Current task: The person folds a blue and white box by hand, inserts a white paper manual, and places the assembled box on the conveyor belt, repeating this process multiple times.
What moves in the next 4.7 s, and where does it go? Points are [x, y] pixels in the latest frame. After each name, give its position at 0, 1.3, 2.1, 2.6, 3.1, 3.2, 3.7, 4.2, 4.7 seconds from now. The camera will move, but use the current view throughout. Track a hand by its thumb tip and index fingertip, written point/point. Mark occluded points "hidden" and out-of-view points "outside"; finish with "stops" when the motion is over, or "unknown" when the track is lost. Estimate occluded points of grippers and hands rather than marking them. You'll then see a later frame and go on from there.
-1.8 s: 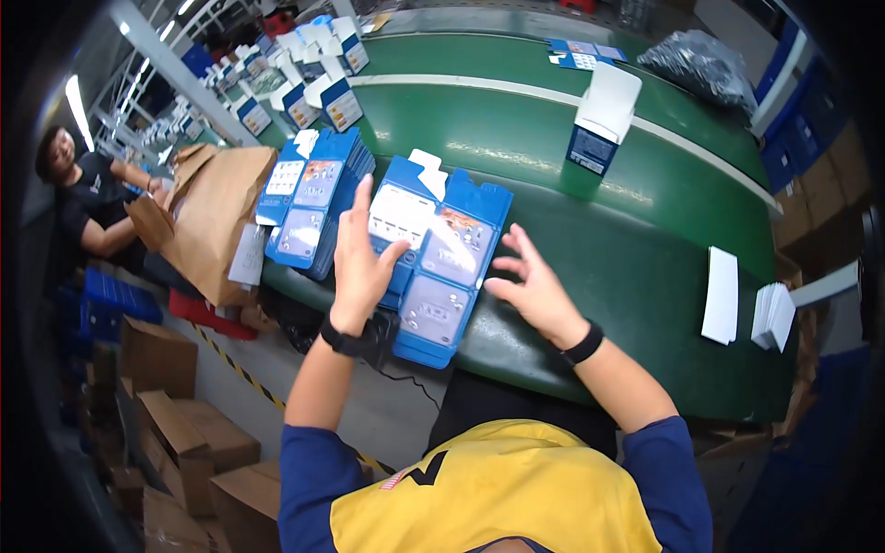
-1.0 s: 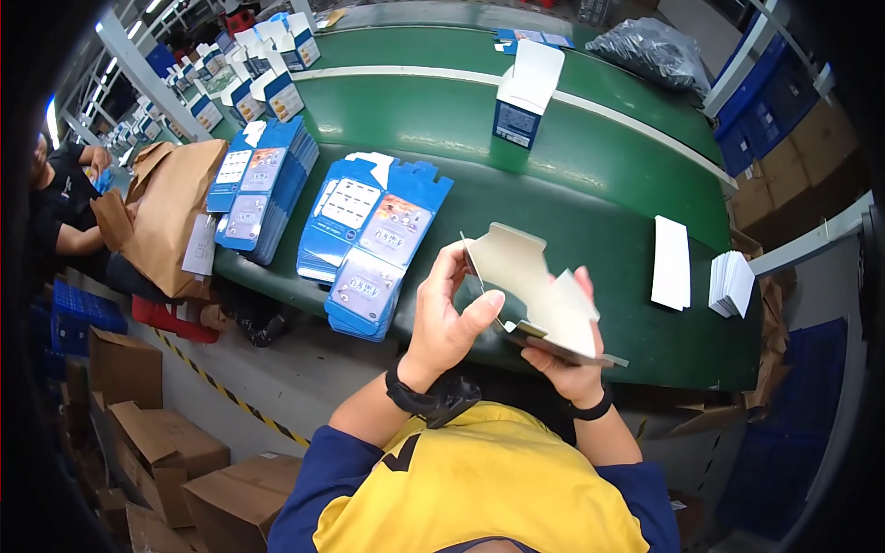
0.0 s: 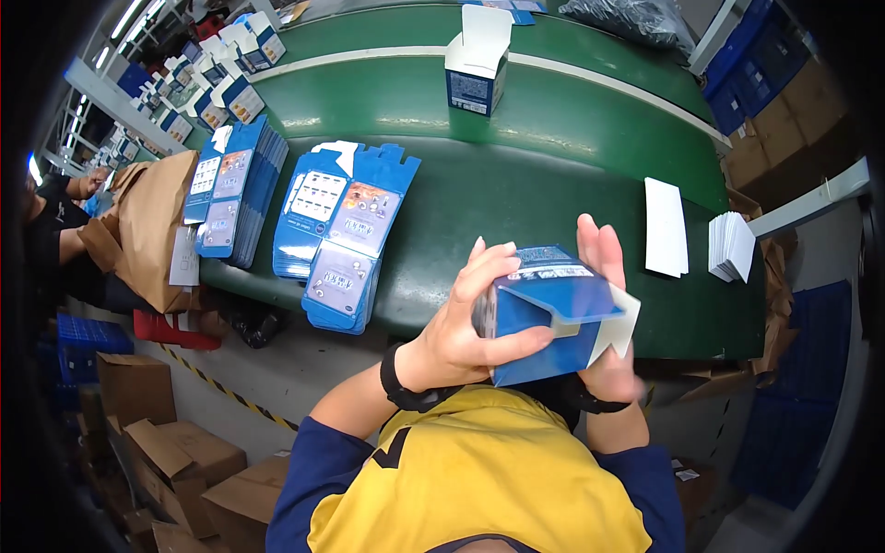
blue and white box: [550, 315] [532, 338] [537, 332] [512, 209] [503, 81] stops
blue and white box: [346, 225] [346, 225] [346, 225] [346, 225] [355, 226] [352, 222] [350, 218] [481, 288] [570, 300]
left hand: [520, 346]/[546, 338] [522, 351]/[528, 282] [538, 335]/[474, 263] [422, 268]/[471, 218] [347, 235]/[302, 171] [342, 223]/[295, 162] [328, 189]/[310, 200] [453, 266]/[427, 209] [538, 398]/[548, 267]
right hand: [613, 305]/[600, 226] [547, 315]/[549, 257] [657, 372]/[600, 211] [545, 234]/[539, 161] [508, 141]/[557, 101] [451, 201]/[481, 162] [376, 254]/[398, 187] [484, 344]/[505, 263] [601, 366]/[670, 217]

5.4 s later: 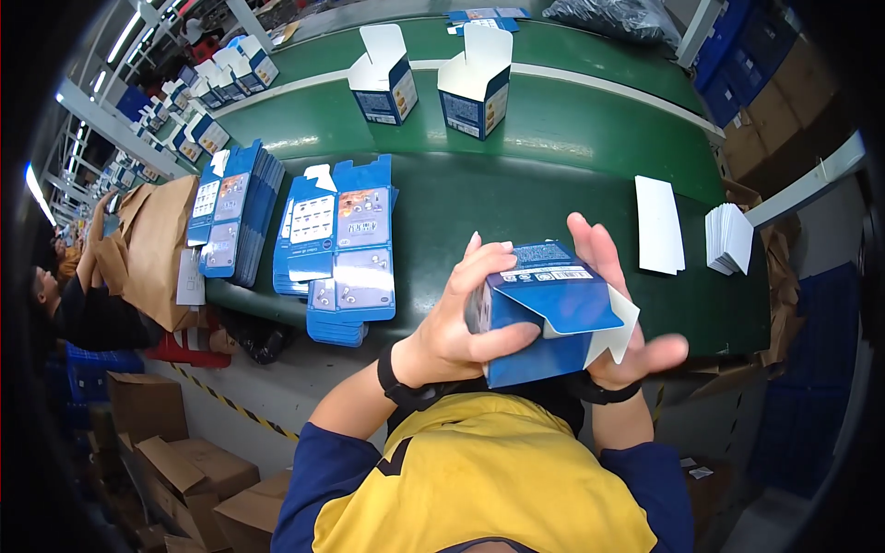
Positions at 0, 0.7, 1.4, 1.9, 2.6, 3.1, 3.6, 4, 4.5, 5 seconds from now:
blue and white box: [546, 315] [515, 321] [539, 333] [540, 345] [397, 196] [398, 177] [483, 74] [436, 83] stops
blue and white box: [342, 232] [342, 232] [342, 232] [342, 232] [342, 232] [342, 232] [320, 230] [433, 257] [500, 283] [570, 290]
left hand: [518, 345]/[533, 342] [501, 344]/[522, 328] [512, 343]/[511, 327] [555, 394]/[524, 243] [406, 272]/[433, 247] [336, 242]/[287, 196] [304, 238]/[244, 191] [368, 262]/[293, 211] [473, 267]/[463, 195] [532, 332]/[545, 246]
right hand: [636, 346]/[602, 221] [524, 335]/[528, 276] [582, 282]/[572, 244] [591, 315]/[590, 239] [514, 196]/[507, 152] [435, 165]/[433, 147] [478, 95]/[479, 88] [496, 234]/[471, 198] [516, 335]/[510, 308] [529, 351]/[612, 209]

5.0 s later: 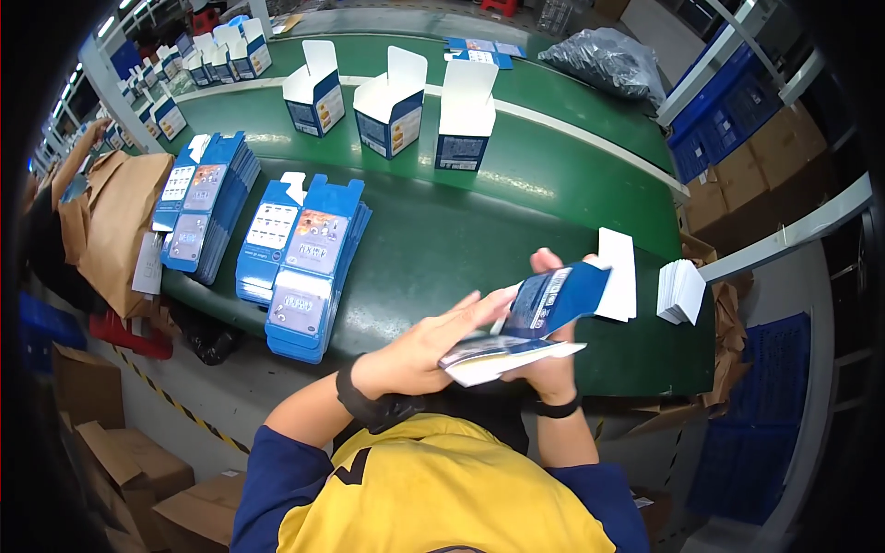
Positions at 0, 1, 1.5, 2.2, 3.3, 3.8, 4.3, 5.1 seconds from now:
blue and white box: [523, 329] [503, 354] [467, 357] [472, 387] [467, 345] [483, 133] [448, 140] [448, 140]
left hand: [487, 365]/[507, 289] [473, 377]/[490, 377] [466, 385]/[486, 370] [478, 388]/[496, 331] [466, 387]/[482, 411] [300, 263]/[269, 190] [303, 243]/[264, 190] [263, 216]/[245, 215]
right hand: [483, 382]/[570, 260] [556, 390]/[559, 287] [487, 384]/[501, 331] [492, 362]/[491, 321] [545, 308]/[506, 266] [481, 163]/[524, 117] [326, 290]/[349, 239] [340, 299]/[369, 239]

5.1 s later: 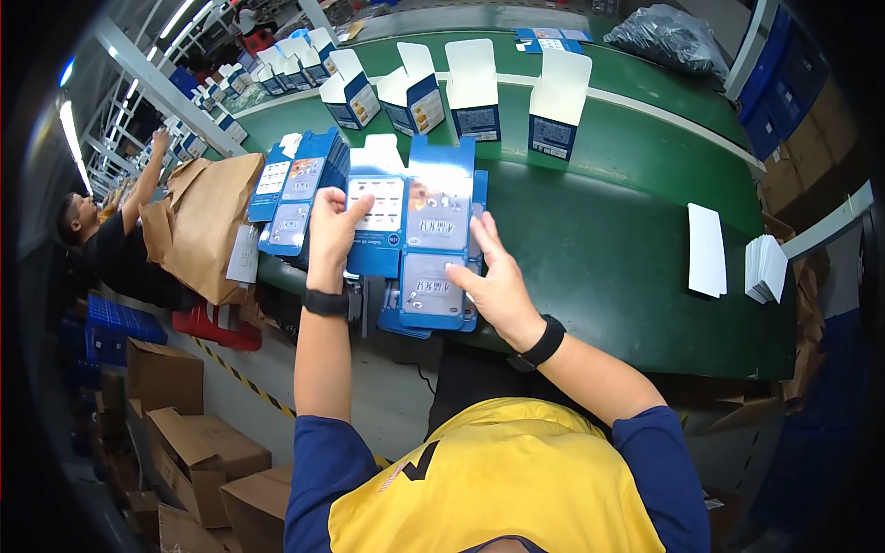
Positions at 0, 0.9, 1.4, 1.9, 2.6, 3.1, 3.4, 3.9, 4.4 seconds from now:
blue and white box: [412, 228] [641, 265] [634, 284] [621, 296] [604, 301] [623, 321] [619, 296] [586, 123] [576, 113]
left hand: [367, 199]/[347, 198] [594, 382]/[606, 260] [578, 333]/[584, 270] [564, 339]/[588, 327] [571, 332]/[608, 308] [598, 338]/[605, 256] [586, 341]/[609, 304] [427, 259]/[382, 193] [436, 230]/[401, 197]
right hand: [450, 272]/[475, 216] [594, 324]/[661, 223] [605, 337]/[643, 254] [610, 327]/[629, 273] [589, 319]/[598, 266] [692, 299]/[647, 249] [682, 262]/[651, 217] [584, 148]/[622, 102] [510, 252]/[510, 229]

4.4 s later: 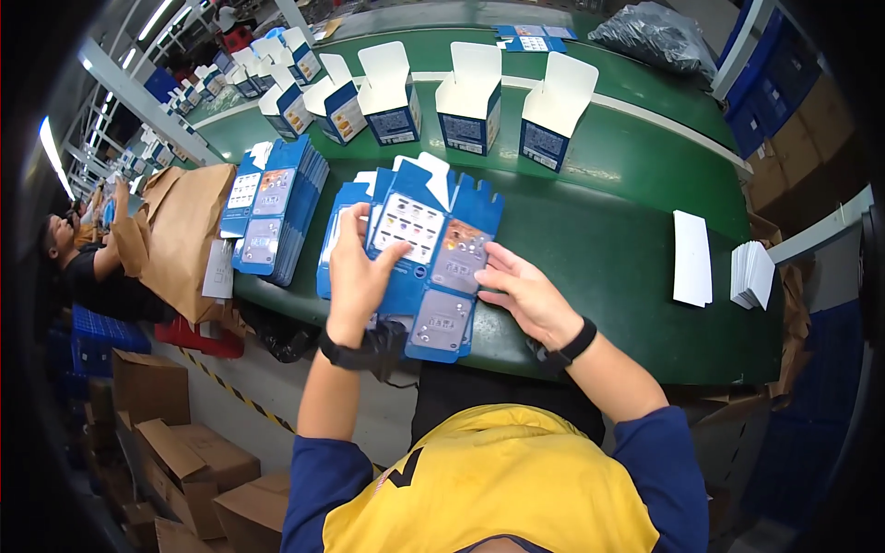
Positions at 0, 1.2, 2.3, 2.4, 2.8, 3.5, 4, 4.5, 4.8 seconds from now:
blue and white box: [431, 252] [635, 333] [661, 327] [667, 331] [653, 342] [670, 316] [586, 127] [617, 141] [617, 141]
blue and white box: hidden [524, 279] [524, 279] [524, 279] [524, 279] [524, 279] [508, 287] [576, 287] [596, 326]
left hand: [406, 247]/[368, 213] [579, 430]/[606, 312] [572, 354]/[602, 340] [579, 355]/[608, 338] [587, 356]/[632, 340] [605, 356]/[645, 348] [482, 288]/[460, 217] [529, 273]/[516, 234] [586, 312]/[557, 243]
right hand: [483, 270]/[484, 242] [596, 363]/[662, 249] [628, 348]/[653, 308] [626, 375]/[643, 332] [606, 341]/[617, 290] [694, 290]/[669, 230] [582, 157]/[627, 113] [608, 311]/[591, 280] [597, 355]/[598, 329]

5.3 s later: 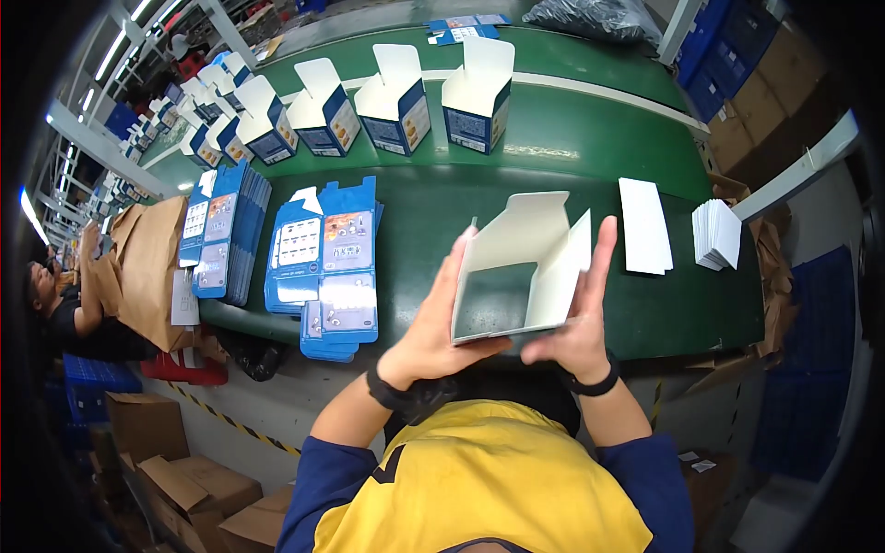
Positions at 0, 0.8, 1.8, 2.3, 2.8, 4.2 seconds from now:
blue and white box: [523, 274] [533, 321] [536, 335] [561, 319] [517, 176] [524, 105]
blue and white box: [325, 254] [325, 254] [325, 254] [325, 254] [325, 254] [519, 279]
left hand: [507, 354]/[481, 245] [503, 356]/[517, 340] [532, 355]/[544, 282] [546, 373]/[531, 260] [410, 275]/[418, 206] [493, 295]/[471, 238]
right hand: [522, 373]/[599, 218] [553, 340]/[576, 256] [571, 335]/[555, 275] [656, 266]/[631, 212] [551, 161]/[547, 126] [515, 344]/[551, 253]

